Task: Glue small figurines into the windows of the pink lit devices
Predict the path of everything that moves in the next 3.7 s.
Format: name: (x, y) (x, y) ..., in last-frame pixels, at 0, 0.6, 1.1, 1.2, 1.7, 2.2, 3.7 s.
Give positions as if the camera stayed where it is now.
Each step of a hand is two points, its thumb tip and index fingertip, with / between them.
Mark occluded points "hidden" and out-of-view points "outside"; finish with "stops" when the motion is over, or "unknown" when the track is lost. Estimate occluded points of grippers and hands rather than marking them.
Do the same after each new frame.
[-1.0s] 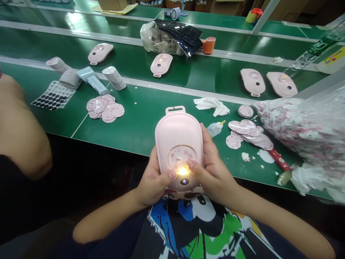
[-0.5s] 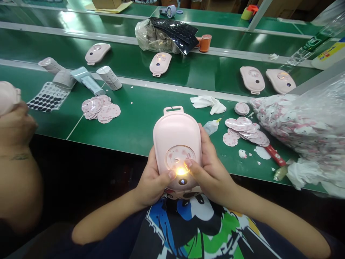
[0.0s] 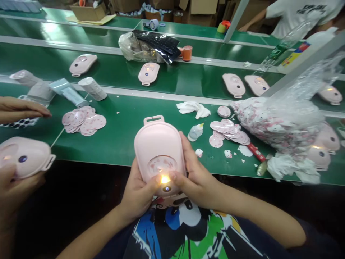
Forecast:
pink lit device: (160, 158) (151, 150) (151, 154) (152, 154) (148, 152) (149, 150) (156, 158)
small white and pink figurine: (199, 153) (199, 153) (199, 153) (199, 153) (200, 156) (206, 160) (209, 151)
left hand: (161, 173)/(150, 154) (157, 158)/(147, 145) (156, 163)/(145, 150) (157, 162)/(146, 149) (154, 161)/(142, 147) (153, 158)/(143, 146) (158, 165)/(149, 151)
right hand: (170, 175)/(180, 131) (230, 156)/(225, 151) (230, 158)/(234, 159) (232, 154)/(231, 154) (202, 159)/(200, 156) (206, 161)/(199, 158) (212, 151)/(210, 145)

